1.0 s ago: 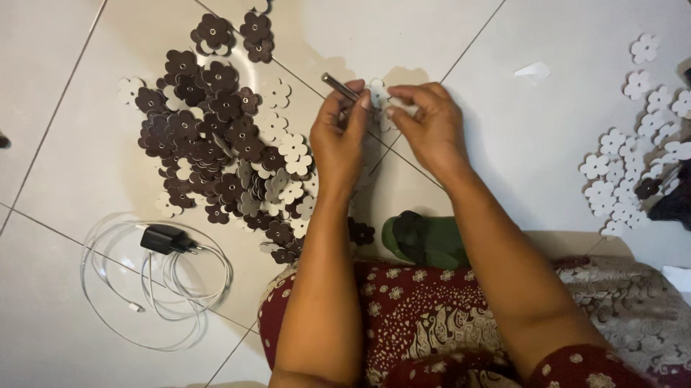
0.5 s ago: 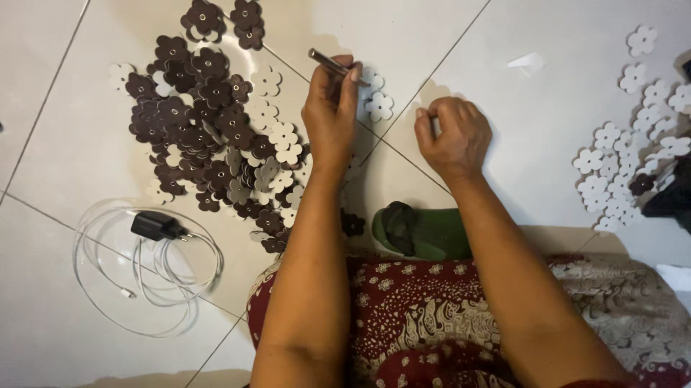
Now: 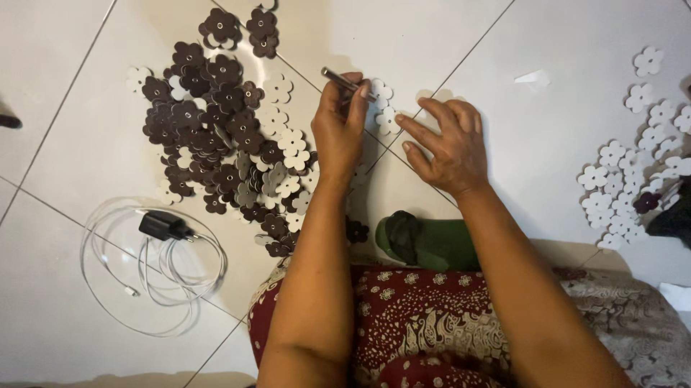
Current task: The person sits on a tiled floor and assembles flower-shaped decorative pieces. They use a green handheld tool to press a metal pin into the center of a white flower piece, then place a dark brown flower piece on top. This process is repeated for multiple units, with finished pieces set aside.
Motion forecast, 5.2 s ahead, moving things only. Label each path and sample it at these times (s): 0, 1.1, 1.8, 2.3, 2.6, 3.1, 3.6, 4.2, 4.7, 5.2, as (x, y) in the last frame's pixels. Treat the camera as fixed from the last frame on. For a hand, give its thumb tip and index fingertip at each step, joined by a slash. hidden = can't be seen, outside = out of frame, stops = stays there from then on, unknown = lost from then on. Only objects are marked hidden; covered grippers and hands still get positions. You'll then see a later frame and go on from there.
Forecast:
metal punch rod: (345, 83) (349, 84) (383, 83) (384, 84) (386, 82) hidden hidden (377, 94) (371, 96) (378, 99)
green shoe last with black strap: (428, 241) (428, 241) (428, 241) (452, 220) (499, 142) (421, 109) (416, 115) (463, 137) stops
left hand: (364, 85)/(359, 73) (368, 88)/(363, 78) (384, 89)/(378, 73) (385, 89)/(379, 75) (385, 89)/(381, 74) (381, 97)/(383, 79) (379, 98)/(380, 80) (388, 110)/(387, 105) (386, 112)/(385, 104) (390, 116)/(390, 110)
right hand: (401, 141)/(397, 117) (397, 129)/(412, 82) (435, 265)/(434, 203) (461, 223)/(466, 194) (493, 145)/(481, 116) (409, 140)/(456, 69) (407, 146)/(451, 87) (443, 153)/(487, 112) stops

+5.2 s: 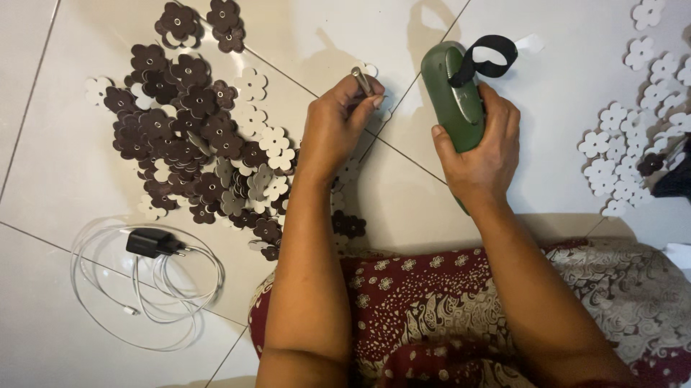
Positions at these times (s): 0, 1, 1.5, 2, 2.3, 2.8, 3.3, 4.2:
metal punch rod: (364, 83) (390, 105) (392, 102) (378, 89) (321, 61) (258, 56) (298, 54) (236, 55)
green shoe last with black strap: (456, 110) (470, 128) (474, 146) (481, 109) (478, 112) (472, 118) stops
white flower piece: (368, 74) (368, 74) (368, 74) (368, 74) (368, 74) (368, 74) (384, 100) hidden
left hand: (378, 100)/(378, 93) (386, 112)/(390, 95) (384, 113)/(391, 98) (379, 104)/(379, 91) (344, 73)/(342, 66) (280, 57)/(278, 47) (320, 66)/(317, 50) (263, 52)/(252, 34)
right hand: (438, 131)/(483, 85) (448, 173)/(499, 111) (441, 192)/(498, 120) (460, 133)/(509, 92) (459, 129)/(511, 96) (362, 78)/(365, 43) (370, 119)/(372, 84) (534, 139)/(549, 125)

